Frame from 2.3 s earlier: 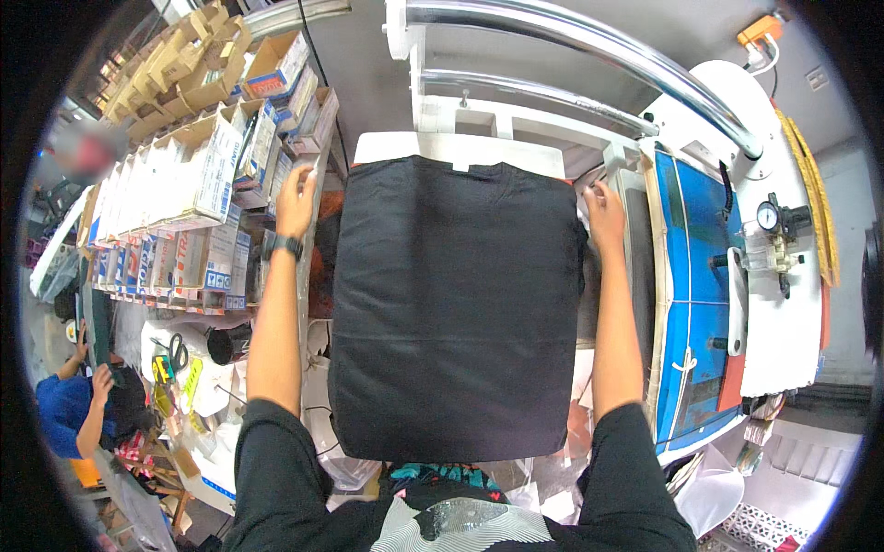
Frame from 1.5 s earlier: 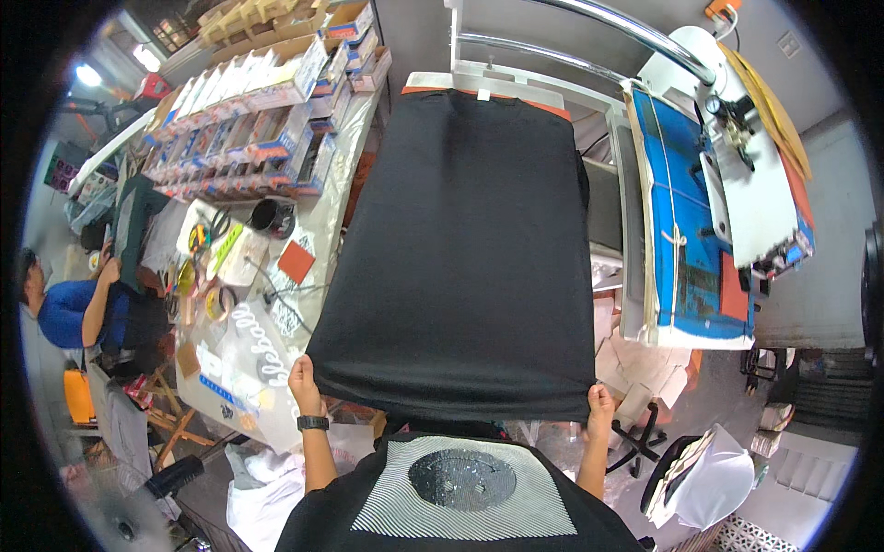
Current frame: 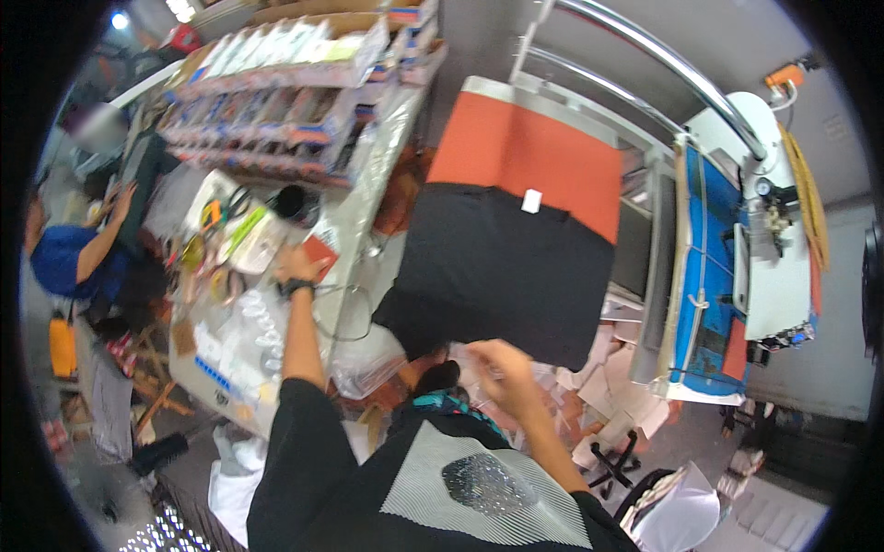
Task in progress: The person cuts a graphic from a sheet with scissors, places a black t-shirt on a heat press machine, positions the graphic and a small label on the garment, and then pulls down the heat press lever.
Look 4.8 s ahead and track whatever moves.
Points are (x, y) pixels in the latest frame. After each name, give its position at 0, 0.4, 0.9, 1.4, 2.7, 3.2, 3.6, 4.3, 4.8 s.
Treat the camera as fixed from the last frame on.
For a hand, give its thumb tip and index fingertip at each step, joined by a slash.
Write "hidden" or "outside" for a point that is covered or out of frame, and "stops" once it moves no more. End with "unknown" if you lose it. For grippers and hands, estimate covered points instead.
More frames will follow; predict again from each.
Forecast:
small red square pad: (318, 255) (443, 228) (560, 179) (538, 181) hidden hidden hidden hidden hidden
left hand: (327, 264)/(302, 249) (429, 249)/(422, 243) (502, 231)/(518, 227) (517, 221)/(518, 209) (507, 204)/(501, 197) (509, 206)/(512, 196) (508, 242)/(512, 213) (505, 256)/(512, 208) (513, 239)/(512, 203)
right hand: (474, 362)/(470, 351) (451, 254)/(448, 215) (574, 185)/(575, 168) (553, 182)/(551, 170) (544, 216)/(550, 211) (542, 218)/(541, 211) (540, 243)/(545, 220) (538, 250)/(555, 218) (542, 238)/(548, 213)

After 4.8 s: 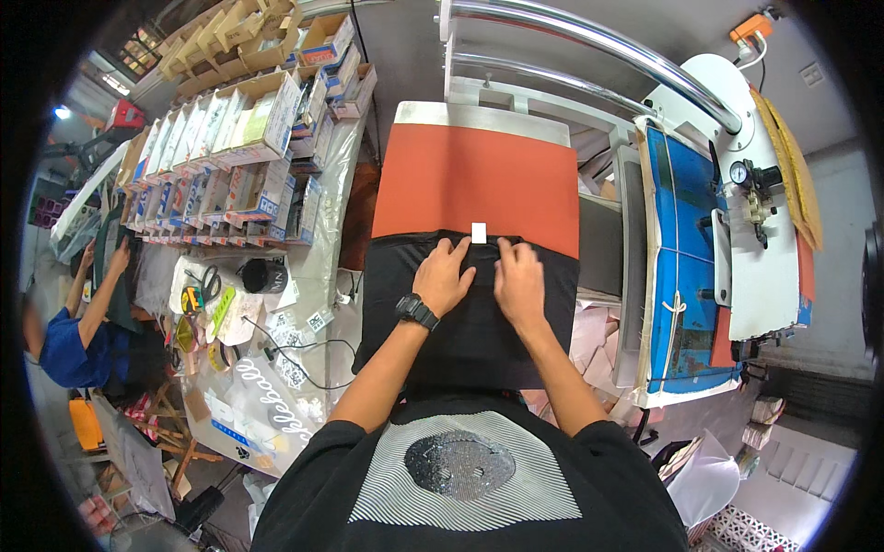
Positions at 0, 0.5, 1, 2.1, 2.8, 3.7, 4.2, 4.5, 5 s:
black t-shirt: (472, 315) (472, 314) (474, 312) (474, 317) (471, 318) (470, 312) (456, 320) (465, 318) (455, 304)
left hand: (472, 272)/(465, 236) (468, 287)/(467, 243) (455, 238)/(453, 224) (462, 290)/(462, 238) (456, 290)/(461, 240) (446, 278)/(469, 234) (448, 271)/(460, 233) (461, 271)/(471, 229) (267, 199)/(265, 186)
right hand: (501, 265)/(504, 239) (495, 287)/(498, 238) (516, 241)/(520, 226) (501, 295)/(506, 244) (501, 291)/(500, 242) (495, 288)/(491, 239) (492, 284)/(485, 231) (506, 277)/(497, 229) (536, 267)/(538, 242)

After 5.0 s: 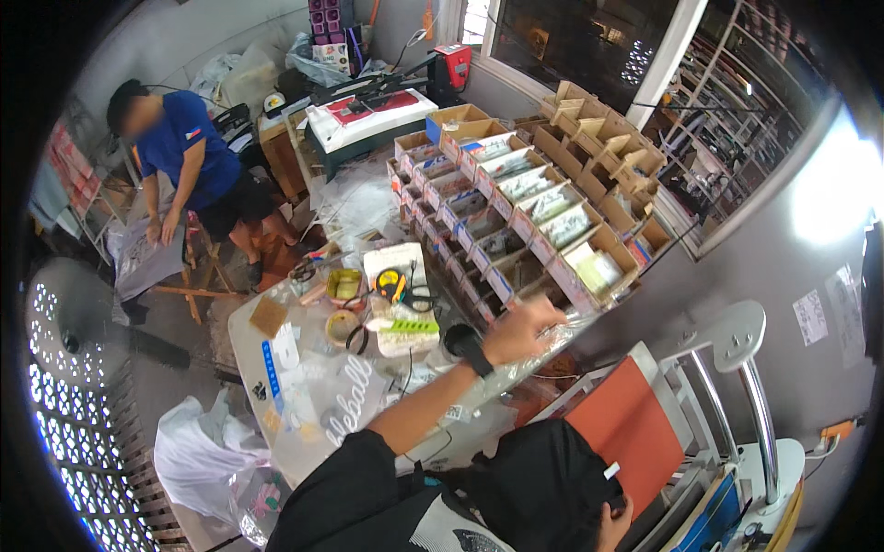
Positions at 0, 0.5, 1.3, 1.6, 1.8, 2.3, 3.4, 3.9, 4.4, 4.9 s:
left hand: (559, 337)/(564, 325) (496, 171)/(493, 167) (505, 155)/(505, 157) (508, 167)/(508, 170) (477, 155)/(476, 156) (481, 154)/(480, 153) (491, 185)/(492, 181) (498, 199)/(489, 186) (499, 172)/(484, 170) (495, 168)/(488, 167)
right hand: (608, 505)/(623, 493) (606, 512)/(612, 506) (579, 494)/(582, 491) (574, 518)/(578, 513) (570, 495)/(570, 492) (552, 505)/(551, 501) (554, 500)/(556, 494) (553, 493)/(557, 487) (552, 488)/(555, 483) (546, 499)/(547, 493)

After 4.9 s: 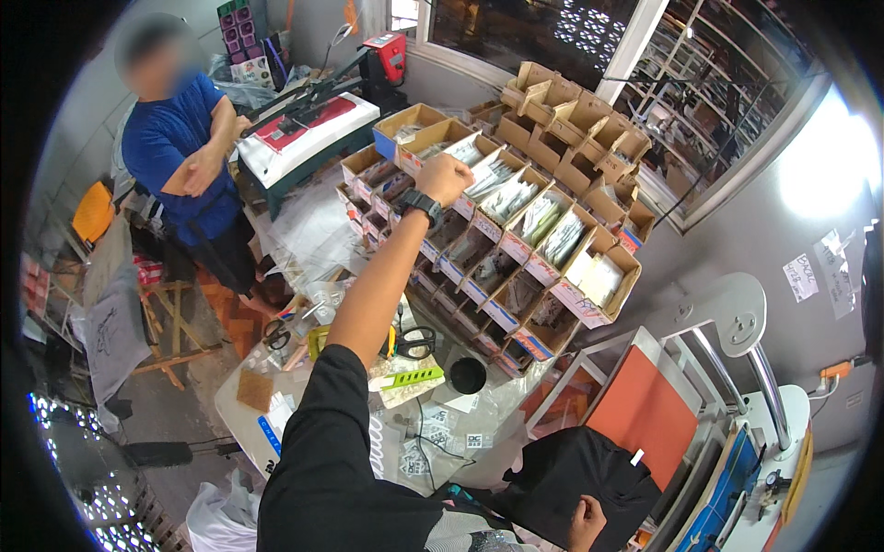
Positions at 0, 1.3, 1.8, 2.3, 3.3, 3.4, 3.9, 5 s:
small heart logo transfer label: hidden hidden hidden hidden hidden hidden (473, 150) (615, 520)
left hand: (476, 180)/(466, 179) (500, 206)/(488, 198) (491, 197)/(486, 197) (471, 176)/(468, 177) (472, 172)/(477, 165) (473, 174)/(478, 168) (486, 157)/(481, 153) (609, 523)/(614, 505)
right hand: (584, 502)/(584, 496) (580, 500)/(582, 494) (576, 504)/(578, 498) (572, 506)/(571, 502) (570, 514)/(570, 511) (569, 514)/(569, 511) (571, 514)/(571, 510) (628, 521)/(617, 518)

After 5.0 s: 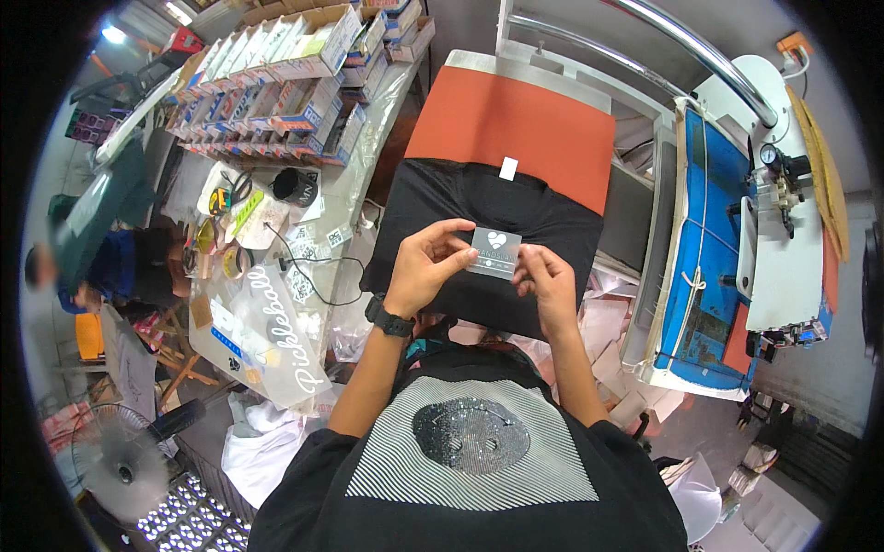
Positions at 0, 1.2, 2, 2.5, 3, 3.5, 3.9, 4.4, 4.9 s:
small heart logo transfer label: (495, 253) (312, 342) hidden hidden hidden (283, 354) (283, 335) (257, 302) (253, 303)
long black-handled scissors: hidden hidden hidden (299, 324) (293, 312) (299, 298) (328, 280) (329, 316) (335, 317)
translucent Pickleball transfer sheet: (280, 331) (280, 331) (293, 336) (278, 344) (265, 345) (279, 369) (272, 361) (263, 365) (263, 365)
left hand: (472, 255)/(472, 229) (315, 342)/(309, 333) (309, 320)/(278, 312) (300, 342)/(268, 341) (286, 344)/(266, 347) (283, 348)/(281, 350) (289, 333)/(279, 331) (275, 308)/(250, 298) (271, 311)/(242, 295)
right hand: (523, 251)/(511, 254) (249, 181)/(243, 181) (328, 322)/(328, 320) (306, 328)/(308, 324) (303, 338)/(297, 324) (302, 313)/(303, 292) (326, 305)/(328, 286) (328, 353)/(330, 338) (335, 352)/(333, 337)

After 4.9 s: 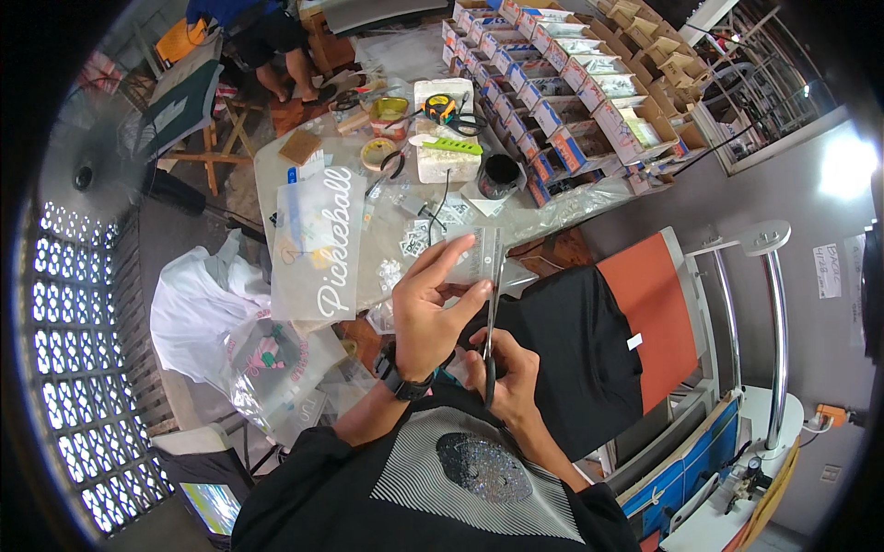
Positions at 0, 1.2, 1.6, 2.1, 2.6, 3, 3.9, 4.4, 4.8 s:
small heart logo transfer label: (472, 257) (493, 378) (493, 422) (501, 413) (541, 415) (549, 408) (551, 403) (540, 405) (465, 349)
long black-handled scissors: (492, 331) (506, 409) (551, 420) (519, 453) (534, 451) (539, 449) (538, 434) (555, 427) (540, 347)
left hand: (482, 284)/(470, 238) (493, 404)/(489, 361) (497, 430)/(496, 411) (513, 431)/(514, 410) (549, 438)/(559, 408) (553, 432)/(564, 399) (554, 428)/(566, 392) (550, 426)/(536, 360) (473, 373)/(446, 316)
right hand: (466, 355)/(474, 342) (477, 429)/(481, 416) (513, 452)/(530, 415) (491, 481)/(500, 462) (507, 477)/(516, 459) (511, 471)/(521, 456) (513, 454)/(521, 443) (526, 443)/(543, 423) (519, 373)/(550, 341)

